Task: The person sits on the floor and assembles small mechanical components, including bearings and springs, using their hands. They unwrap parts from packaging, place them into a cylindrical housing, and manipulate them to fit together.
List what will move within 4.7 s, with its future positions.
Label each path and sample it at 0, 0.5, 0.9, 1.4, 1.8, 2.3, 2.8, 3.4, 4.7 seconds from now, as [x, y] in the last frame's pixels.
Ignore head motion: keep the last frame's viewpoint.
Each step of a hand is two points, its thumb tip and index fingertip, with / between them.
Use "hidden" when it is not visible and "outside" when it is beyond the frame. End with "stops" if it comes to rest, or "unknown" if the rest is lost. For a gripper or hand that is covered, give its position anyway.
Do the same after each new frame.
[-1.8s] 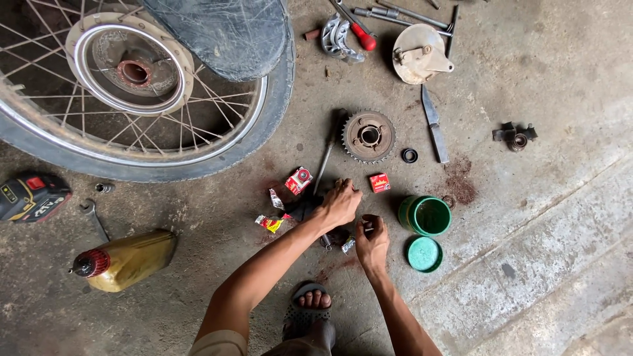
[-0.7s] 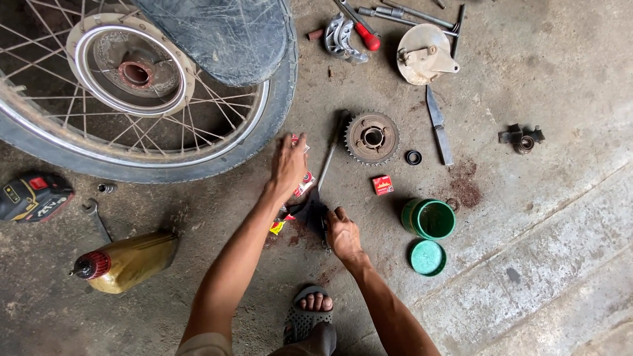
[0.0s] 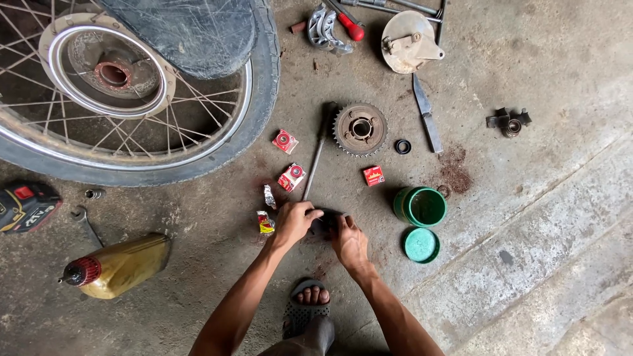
small red bearing box: [373, 176] [373, 176] [373, 176] [338, 198] [327, 212] [308, 215] [312, 221] [326, 267] [328, 174]
black rag: [325, 221] [325, 237] [321, 232] [300, 235] stops
small metal pick tool: hidden hidden [371, 201] [362, 205] [354, 221] [326, 223] [335, 220] [346, 215] [351, 209]
left hand: [319, 212]/[314, 211] [322, 221]/[321, 219] [320, 218]/[315, 215] [334, 225]/[320, 195] [332, 226]/[327, 198] [317, 223]/[312, 200] [322, 230]/[317, 211] [350, 268]/[327, 237] [333, 217]/[334, 218]
right hand: [329, 232]/[336, 220] [329, 243]/[329, 223] [357, 199]/[368, 207] [336, 207]/[339, 198] [330, 231]/[330, 209] [329, 236]/[332, 233] [336, 218]/[338, 223] [346, 203]/[333, 211] [339, 212]/[341, 215]

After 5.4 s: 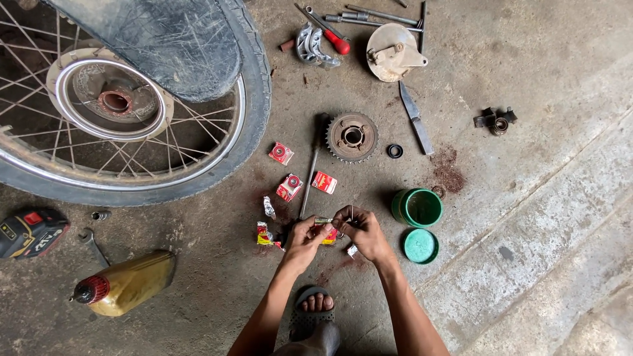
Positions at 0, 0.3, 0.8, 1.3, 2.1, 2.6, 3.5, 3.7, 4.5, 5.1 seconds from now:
small metal pick tool: [351, 215] hidden hidden hidden [352, 213] [362, 210] [333, 229] [334, 223] [324, 230] [345, 214]
steel ball bearing: hidden hidden hidden hidden hidden [342, 219] [324, 220] [324, 219] [312, 228] [294, 233]
silver, red and yellow foil wrapper: [327, 231] [314, 223] [321, 231] [312, 232] [318, 224] [352, 235] hidden hidden [358, 242] [358, 242]
red bearing seal ring: hidden hidden hidden hidden hidden [341, 219] [323, 220] [324, 219] [312, 227] [322, 201]
left hand: [327, 230]/[326, 229] [310, 219]/[312, 224] [315, 218]/[321, 223] [305, 222]/[312, 225] [324, 231]/[325, 210] [332, 225]/[334, 214] [317, 219]/[323, 214] [317, 220]/[322, 214] [305, 223]/[308, 222] [287, 227]/[292, 231]
right hand: [332, 223]/[333, 222] [338, 214]/[333, 222] [325, 229]/[323, 242] [362, 201]/[356, 210] [329, 218]/[330, 228] [341, 215]/[341, 211] [333, 230]/[332, 233] [334, 226]/[331, 223] [316, 230]/[316, 222] [332, 206]/[335, 205]

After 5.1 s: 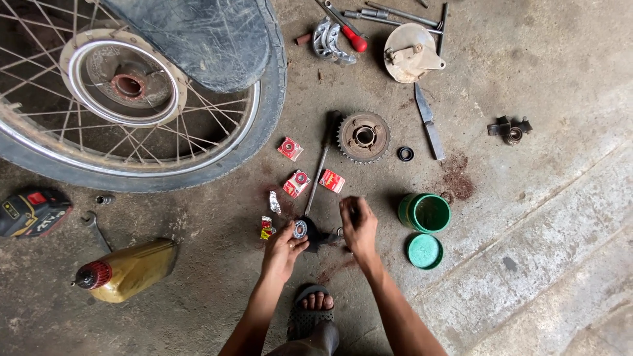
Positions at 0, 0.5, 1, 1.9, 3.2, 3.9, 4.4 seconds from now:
small metal pick tool: [353, 214] [354, 205] [355, 197] stops
steel ball bearing: [299, 229] [303, 238] [309, 241] [333, 235] [330, 219] [321, 223] [326, 222]
red bearing seal ring: [329, 199] [337, 182] stops
left hand: [293, 223]/[297, 227] [291, 239]/[297, 235] [296, 239]/[315, 225] [320, 231]/[338, 216] [325, 231]/[319, 212] [321, 237]/[319, 208] [319, 231]/[319, 209]
right hand: [340, 205]/[343, 204] [337, 197]/[335, 186] [420, 231]/[425, 208] [421, 230]/[413, 209] [383, 247]/[347, 225] [394, 248]/[350, 230] [387, 231]/[338, 214]

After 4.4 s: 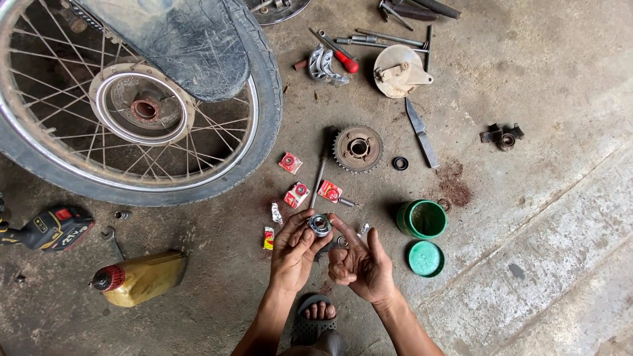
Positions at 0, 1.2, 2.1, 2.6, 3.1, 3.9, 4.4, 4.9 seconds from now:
steel ball bearing: [318, 224] [325, 244] [316, 225] [311, 220] [318, 227] [314, 226] [310, 224] [293, 218]
left hand: [312, 233]/[312, 213] [312, 238]/[333, 231] [315, 239]/[313, 212] [315, 236]/[303, 212] [306, 233]/[312, 213] [316, 242]/[303, 220] [314, 242]/[298, 217] [295, 234]/[284, 209]
right hand: [374, 229]/[329, 217] [362, 246]/[328, 238] [375, 243]/[330, 222] [330, 263]/[324, 223] [352, 251]/[324, 226] [343, 259]/[323, 228] [344, 261]/[323, 235] [323, 255]/[319, 225]

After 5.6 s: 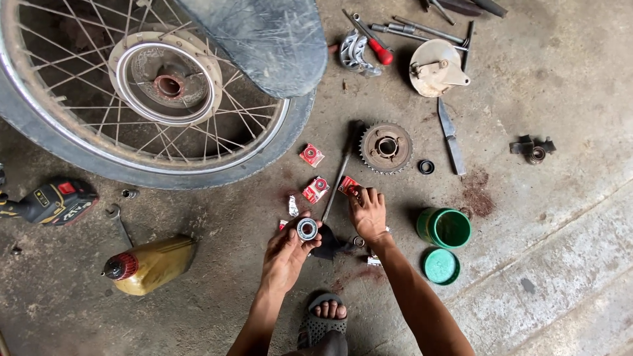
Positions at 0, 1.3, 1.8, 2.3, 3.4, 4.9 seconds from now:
black rag: [326, 244] [326, 244] [326, 244] [326, 244] [310, 249] [339, 232]
small metal pick tool: [367, 203] [367, 203] [367, 203] [367, 203] [367, 203] [326, 226]
steel ball bearing: [307, 229] [312, 227] [310, 222] [322, 230] [302, 216] [315, 223]
red bearing seal ring: [353, 191] [312, 227] [310, 222] [322, 229] [302, 216] hidden
left hand: [293, 234]/[306, 215] [305, 229]/[314, 217] [304, 226]/[309, 218] [312, 231]/[313, 227] [295, 216]/[301, 211] [307, 223]/[320, 213]
right hand: [354, 200]/[352, 198] [317, 223]/[319, 223] [313, 232]/[315, 232] [328, 234]/[329, 230] [320, 263]/[321, 246] [329, 238]/[323, 234]

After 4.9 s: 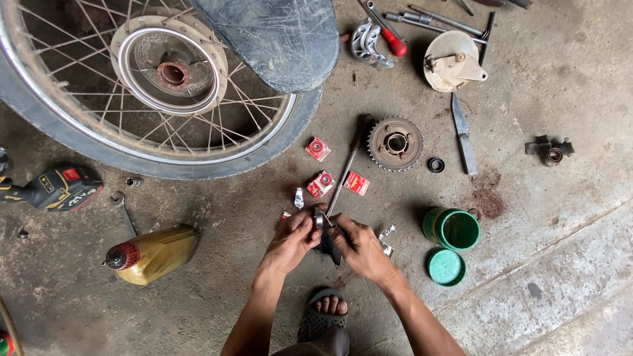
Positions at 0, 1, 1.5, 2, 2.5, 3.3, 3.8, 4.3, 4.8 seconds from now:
small metal pick tool: [329, 222] [342, 234] [332, 227] [336, 230] [343, 231] [347, 238] [353, 227] [359, 215] [364, 204]
steel ball bearing: [318, 219] [321, 224] [325, 221] [319, 224] [326, 224] [331, 225] [321, 225] [316, 225] [313, 222]
red bearing seal ring: hidden [321, 224] [325, 221] [319, 223] [327, 223] [333, 227] [361, 209] [358, 185] [363, 184]
left hand: [311, 219]/[324, 209] [310, 219]/[324, 226] [310, 220]/[325, 214] [309, 218]/[324, 217] [315, 223]/[327, 219] [320, 223]/[325, 220] [312, 220]/[322, 214] [301, 222]/[319, 207] [298, 224]/[313, 207]
right hand: [332, 235]/[326, 230] [334, 241]/[332, 234] [329, 233]/[334, 222] [332, 233]/[327, 230] [337, 232]/[329, 231] [336, 230]/[335, 225] [358, 206]/[358, 206] [359, 201]/[358, 189] [416, 206]/[417, 195]

